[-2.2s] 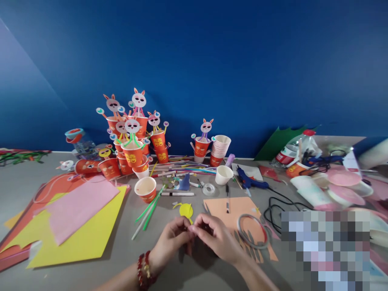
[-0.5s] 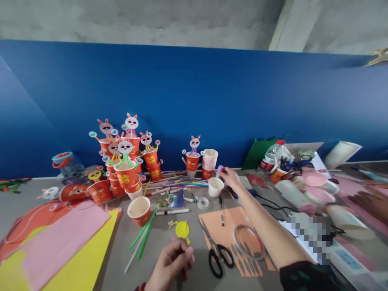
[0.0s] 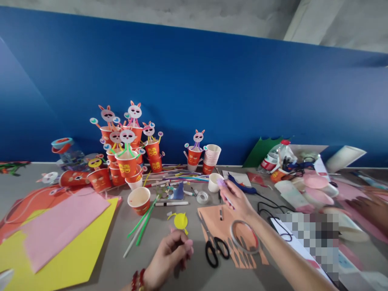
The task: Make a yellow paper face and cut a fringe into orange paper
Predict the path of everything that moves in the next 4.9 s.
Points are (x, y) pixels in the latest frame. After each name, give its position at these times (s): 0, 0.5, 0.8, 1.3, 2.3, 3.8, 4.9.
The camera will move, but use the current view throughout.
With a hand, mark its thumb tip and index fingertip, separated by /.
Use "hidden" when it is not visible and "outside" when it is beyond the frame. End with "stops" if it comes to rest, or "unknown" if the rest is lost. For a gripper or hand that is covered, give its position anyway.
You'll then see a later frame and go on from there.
white glue stick: (227, 194) (224, 205) (223, 202) (223, 203) (220, 204) (193, 229) (198, 229)
purple glue stick cap: (221, 184) (216, 204) (216, 197) (216, 201) stops
small pink paper circle: (189, 242) (190, 244) (190, 245) (189, 244) (189, 243) hidden (187, 223)
pink paper scrap: hidden (177, 271) (177, 273) (176, 273) (176, 273) hidden (169, 230)
left hand: (191, 241)/(186, 250) (192, 242)/(187, 251) (192, 243)/(187, 252) (192, 243)/(187, 252) (191, 242)/(186, 251) (179, 233)/(180, 239) (179, 244)/(189, 224)
right hand: (221, 185)/(221, 189) (220, 208)/(221, 200) (221, 203)/(225, 199) (216, 203)/(225, 202) (219, 208)/(213, 195) (192, 234)/(187, 228) (196, 236)/(194, 232)

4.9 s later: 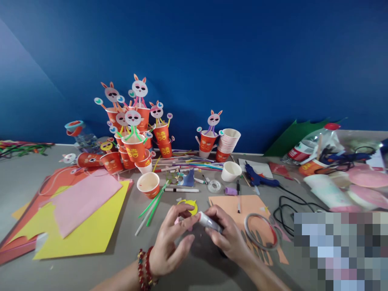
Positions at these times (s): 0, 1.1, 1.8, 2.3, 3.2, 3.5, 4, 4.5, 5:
white glue stick: (210, 222) (211, 222) (211, 220) (212, 220) (218, 205) (220, 205) (220, 204) (220, 206) (215, 207)
small pink paper circle: (198, 216) (199, 216) (199, 216) (201, 214) (210, 197) (213, 197) (214, 196) (213, 198) (209, 198)
pink paper scrap: (178, 221) (179, 222) (180, 222) (178, 222) (174, 222) (178, 219) (191, 202) hidden hidden
thin yellow paper scrap: (181, 201) (181, 201) hidden hidden (188, 225) (189, 218) hidden hidden hidden
left hand: (189, 236)/(200, 217) (191, 238)/(200, 217) (190, 237)/(200, 218) (188, 234)/(196, 214) (179, 200)/(182, 203) (185, 196)/(186, 199) (185, 174)/(185, 169) (186, 195)/(188, 183) (182, 197)/(191, 194)
right hand: (207, 228)/(206, 224) (209, 227)/(207, 223) (210, 227)/(208, 223) (211, 224)/(209, 221) (217, 208)/(217, 207) (219, 207)/(219, 206) (220, 207)/(218, 205) (219, 208)/(218, 206) (216, 207)/(211, 206)

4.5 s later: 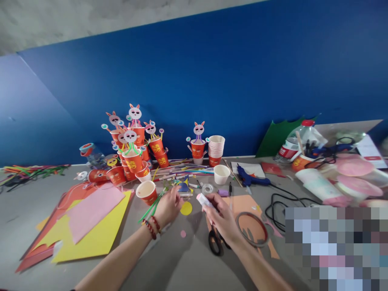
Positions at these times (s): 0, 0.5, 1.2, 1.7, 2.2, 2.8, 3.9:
white glue stick: (205, 203) (201, 205) (193, 214) stops
small pink paper circle: (199, 196) (195, 197) (189, 208) stops
left hand: (180, 199)/(182, 188) (176, 200)/(184, 197) (171, 208)/(179, 200) (174, 205)/(181, 199) (176, 215)/(186, 204) stops
right hand: (204, 205)/(204, 203) (200, 204)/(198, 204) (195, 213)/(196, 216) (194, 214)/(191, 209) (193, 214)/(189, 208) stops

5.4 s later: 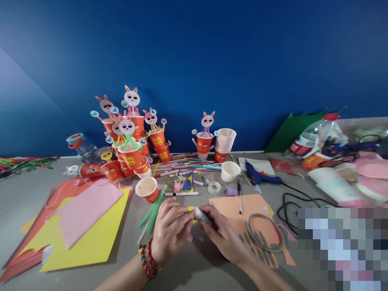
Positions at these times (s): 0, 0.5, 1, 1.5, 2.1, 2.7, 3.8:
white glue stick: (202, 216) (201, 217) (208, 208) (206, 222) (202, 230) stops
small pink paper circle: (194, 212) (192, 213) (185, 208) hidden hidden hidden hidden
left hand: (189, 219)/(196, 215) (188, 216)/(194, 215) (183, 205)/(184, 208) (186, 212)/(189, 213) (189, 215)/(189, 214) (189, 214)/(188, 216) (189, 215)/(186, 219)
right hand: (201, 221)/(197, 215) (200, 221)/(196, 216) (207, 212)/(203, 207) (207, 227)/(203, 223) (205, 234)/(193, 226) stops

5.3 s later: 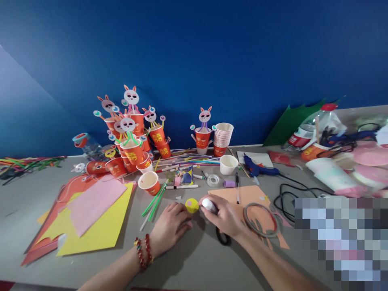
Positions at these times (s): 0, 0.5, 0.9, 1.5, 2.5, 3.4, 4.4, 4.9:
small pink paper circle: hidden hidden (192, 201) (201, 203) (205, 205) stops
left hand: (191, 224)/(194, 221) (191, 215)/(191, 214) (190, 201)/(192, 193) (190, 218)/(190, 203) (193, 226)/(191, 202) (195, 231)/(191, 201) (196, 233)/(192, 202) (193, 221)/(197, 205)
right hand: (205, 208)/(201, 207) (206, 206)/(202, 205) (202, 216)/(203, 218) (198, 215)/(200, 219) (201, 214)/(203, 218) stops

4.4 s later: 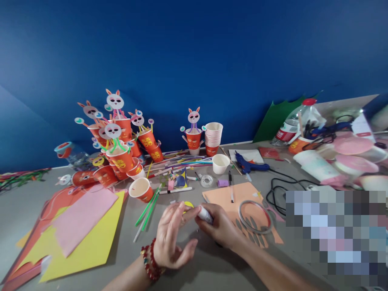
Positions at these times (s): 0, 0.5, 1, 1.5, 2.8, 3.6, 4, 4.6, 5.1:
white glue stick: (206, 214) (205, 212) (204, 217) (204, 215) (202, 215) (207, 208) (207, 208) (208, 206) (201, 197)
small pink paper circle: (200, 209) (199, 210) (198, 210) (197, 211) (193, 213) (195, 212) (198, 217) (190, 209) (193, 206)
left hand: (191, 240)/(184, 209) (186, 228)/(188, 211) (190, 224)/(199, 211) (189, 225)/(196, 211) (188, 216)/(195, 216) (188, 215)/(194, 215) (190, 222)/(197, 219) (183, 216)/(191, 210) (184, 229)/(193, 222)
right hand: (197, 219)/(197, 223) (196, 218)/(200, 222) (195, 223)/(194, 224) (196, 221)/(195, 222) (196, 223)/(197, 225) (197, 209)/(200, 214) (199, 213)/(201, 215) (199, 214)/(201, 214) (196, 204)/(203, 207)

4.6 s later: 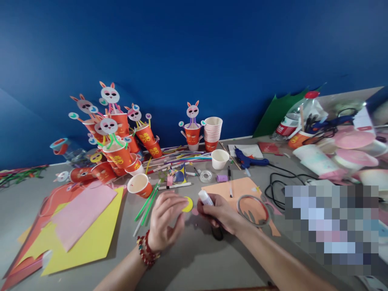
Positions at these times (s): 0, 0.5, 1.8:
white glue stick: (207, 200) (200, 192) (196, 191)
left hand: (182, 211)/(190, 205) (183, 223)/(191, 216) (188, 229)/(189, 215)
right hand: (198, 209)/(200, 209) (195, 199)/(201, 201) (189, 196)/(195, 200)

